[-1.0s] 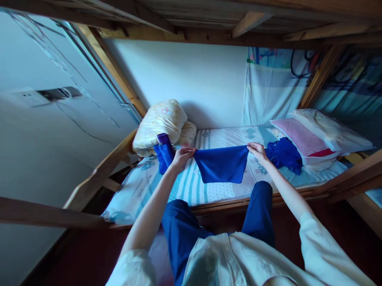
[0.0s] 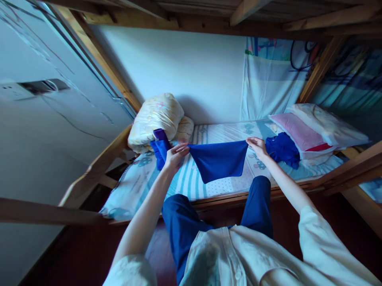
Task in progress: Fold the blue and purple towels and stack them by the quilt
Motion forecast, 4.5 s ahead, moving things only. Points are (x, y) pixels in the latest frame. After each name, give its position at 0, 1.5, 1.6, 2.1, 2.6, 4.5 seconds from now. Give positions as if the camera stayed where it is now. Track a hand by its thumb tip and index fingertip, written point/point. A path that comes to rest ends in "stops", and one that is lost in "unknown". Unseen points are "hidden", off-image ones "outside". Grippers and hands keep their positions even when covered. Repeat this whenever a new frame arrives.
blue towel: (218, 160) (219, 163) (220, 168) (220, 172) (221, 176) (220, 177)
left hand: (191, 147)/(187, 144) (201, 177)/(203, 175) (203, 185)/(205, 183) (204, 191)/(203, 189) (204, 199)/(201, 197) (206, 163)/(205, 162)
right hand: (244, 139)/(245, 139) (239, 171)/(237, 171) (238, 178)/(237, 178) (237, 182)/(238, 183) (240, 189)/(240, 189) (231, 159)/(231, 157)

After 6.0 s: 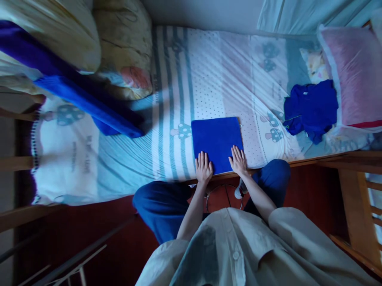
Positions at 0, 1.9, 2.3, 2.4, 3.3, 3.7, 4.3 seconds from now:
left hand: (211, 161)/(206, 152) (199, 174)/(198, 172) (198, 172)/(198, 170) (197, 170)/(197, 169) (195, 163)/(196, 164) stops
right hand: (229, 157)/(230, 147) (243, 165)/(244, 165) (243, 165)/(243, 163) (243, 163)/(243, 162) (242, 155)/(241, 154) (241, 157)/(240, 155) (242, 158)/(240, 157)

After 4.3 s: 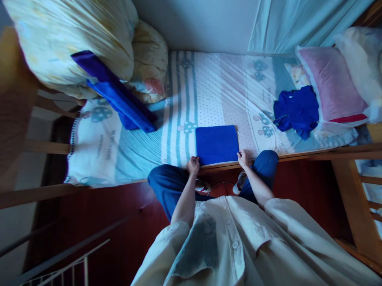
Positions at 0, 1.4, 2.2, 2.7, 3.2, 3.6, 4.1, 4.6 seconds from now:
left hand: (197, 157)/(198, 158) (203, 161)/(206, 154) (199, 165)/(203, 159) (198, 157)/(198, 157) (198, 159)/(198, 160) (198, 159)/(198, 161) (207, 163)/(204, 154) (204, 160)/(206, 152)

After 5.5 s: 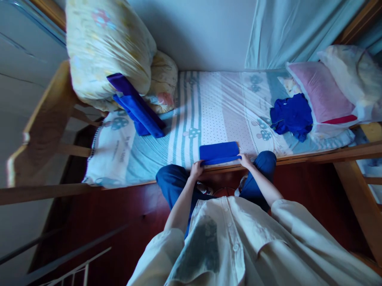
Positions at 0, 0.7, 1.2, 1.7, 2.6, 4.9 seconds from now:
blue towel: (219, 153) (220, 155) (219, 155) (219, 154) (221, 161) (220, 154)

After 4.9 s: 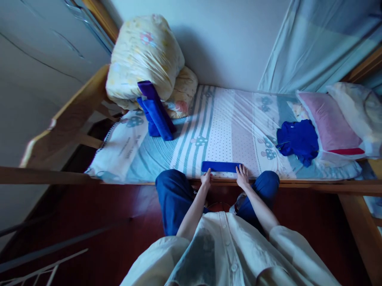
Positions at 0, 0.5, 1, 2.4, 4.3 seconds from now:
blue towel: (222, 167) (222, 160) (220, 153) (158, 123) (161, 125)
right hand: (239, 177)/(236, 166) (231, 167)/(234, 156) (214, 150)/(217, 148) (144, 123)/(154, 119) (272, 150)/(277, 148)

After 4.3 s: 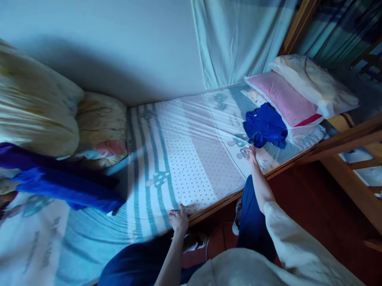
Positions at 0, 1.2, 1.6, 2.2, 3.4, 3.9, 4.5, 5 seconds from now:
blue towel with green trim: (260, 132) (259, 129) (225, 162) (221, 200) (182, 236) outside (199, 282) (239, 276)
left hand: (181, 213)/(179, 205) (182, 215)/(178, 205) (182, 212)/(181, 203) (205, 230)/(203, 223) unknown
right hand: (246, 148)/(250, 142) (242, 140)/(242, 138) (211, 192)/(211, 192) (197, 262)/(200, 257) (249, 193)/(243, 189) (243, 214)/(238, 204) (234, 239)/(225, 244) (227, 242)/(236, 231)

